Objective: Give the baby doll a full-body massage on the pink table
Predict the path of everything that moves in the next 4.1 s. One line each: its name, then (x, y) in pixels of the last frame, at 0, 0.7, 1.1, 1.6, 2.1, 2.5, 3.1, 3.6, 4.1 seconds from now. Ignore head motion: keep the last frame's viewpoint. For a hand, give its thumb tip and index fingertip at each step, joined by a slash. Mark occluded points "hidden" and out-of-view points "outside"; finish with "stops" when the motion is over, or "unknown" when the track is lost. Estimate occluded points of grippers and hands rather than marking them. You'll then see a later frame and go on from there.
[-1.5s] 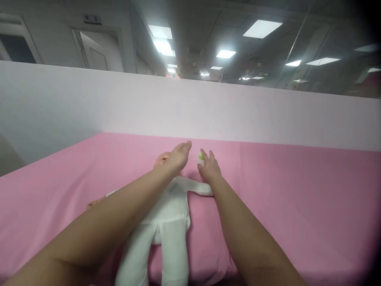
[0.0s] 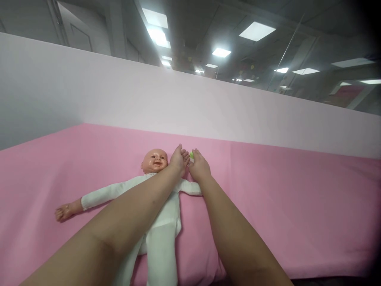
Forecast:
left hand: (181, 144)/(187, 149) (170, 150)/(177, 155) (137, 163)/(149, 165) (136, 163)/(153, 165) (135, 163)/(154, 165) (126, 158)/(148, 158) (124, 155)/(151, 159) (131, 157)/(158, 161) (130, 157)/(157, 161)
right hand: (192, 161)/(193, 150) (190, 158)/(190, 146) (131, 203)/(135, 174) (127, 223)/(131, 182) (123, 233)/(125, 188) (123, 229)/(128, 187) (126, 219)/(131, 184) (124, 218)/(136, 177) (118, 233)/(129, 183)

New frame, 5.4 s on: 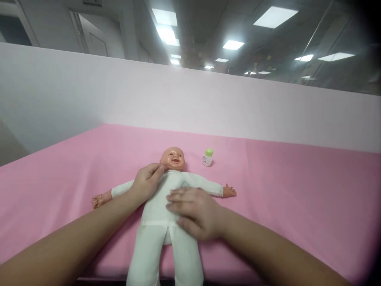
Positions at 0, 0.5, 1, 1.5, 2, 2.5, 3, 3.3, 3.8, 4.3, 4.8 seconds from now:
left hand: (166, 165)/(169, 169) (162, 165)/(167, 170) (175, 252)/(199, 241) (174, 195)/(181, 177) (166, 178)/(170, 173) (167, 177)/(169, 173) (174, 227)/(194, 217) (180, 216)/(192, 191) (170, 181)/(173, 172) (167, 179)/(172, 173) (167, 181)/(171, 175)
right hand: (176, 224)/(165, 209) (177, 217)/(171, 188) (189, 185)/(186, 174) (190, 186)/(186, 176) (182, 233)/(169, 211) (177, 207)/(173, 183) (186, 187)/(185, 173) (188, 186)/(185, 173) (190, 186)/(186, 175) (171, 247)/(160, 213) (185, 187)/(181, 174)

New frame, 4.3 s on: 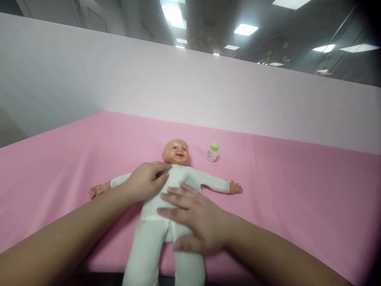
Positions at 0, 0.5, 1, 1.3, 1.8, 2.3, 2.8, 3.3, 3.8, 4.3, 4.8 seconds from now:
baby doll in white outfit: (173, 197) (173, 196) (172, 196) (172, 196) (172, 196) (173, 197) (173, 196) (172, 197) (177, 181) stops
left hand: (169, 174)/(173, 167) (168, 176)/(173, 169) (181, 210)/(195, 195) (177, 186)/(178, 165) (169, 173)/(173, 168) (169, 173)/(174, 168) (178, 203)/(190, 190) (163, 173)/(158, 177) (165, 170)/(165, 163) (136, 165)/(129, 152) (136, 153)/(128, 144)
right hand: (172, 249)/(160, 211) (187, 183)/(183, 168) (190, 179)/(183, 168) (190, 180)/(183, 168) (169, 276)/(149, 239) (185, 190)/(184, 168) (187, 184)/(185, 169) (195, 180)/(197, 173) (195, 177)/(196, 165) (224, 170)/(220, 164) (219, 171)/(224, 158)

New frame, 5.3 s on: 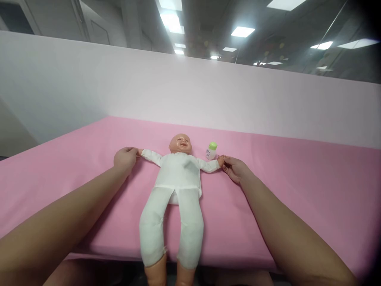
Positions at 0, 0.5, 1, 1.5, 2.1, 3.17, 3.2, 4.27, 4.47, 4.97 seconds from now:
right hand: (223, 159)/(223, 157) (222, 160)/(221, 160) (221, 156)/(221, 161) (222, 162)/(219, 160) (220, 157)/(220, 162) (220, 155)/(220, 163) (219, 156)/(220, 162) (218, 159)/(218, 164) (218, 160)/(217, 162) (218, 163)/(219, 165)

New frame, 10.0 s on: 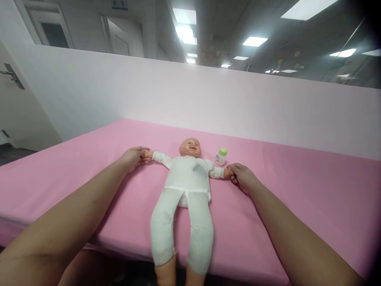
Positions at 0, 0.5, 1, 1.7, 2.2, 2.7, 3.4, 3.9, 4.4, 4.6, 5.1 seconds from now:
left hand: (148, 153)/(149, 150) (154, 156)/(154, 151) (156, 149)/(154, 149) (180, 172)/(185, 166) (160, 150)/(156, 151) (158, 151)/(154, 152) (177, 167)/(182, 162) (157, 153)/(153, 151) (164, 153)/(158, 146) (175, 161)/(174, 154) (178, 169)/(184, 162)
right hand: (228, 164)/(230, 170) (223, 168)/(223, 168) (227, 161)/(229, 160) (203, 178)/(194, 170) (229, 160)/(230, 158) (227, 166)/(233, 165) (205, 178)/(197, 170) unknown

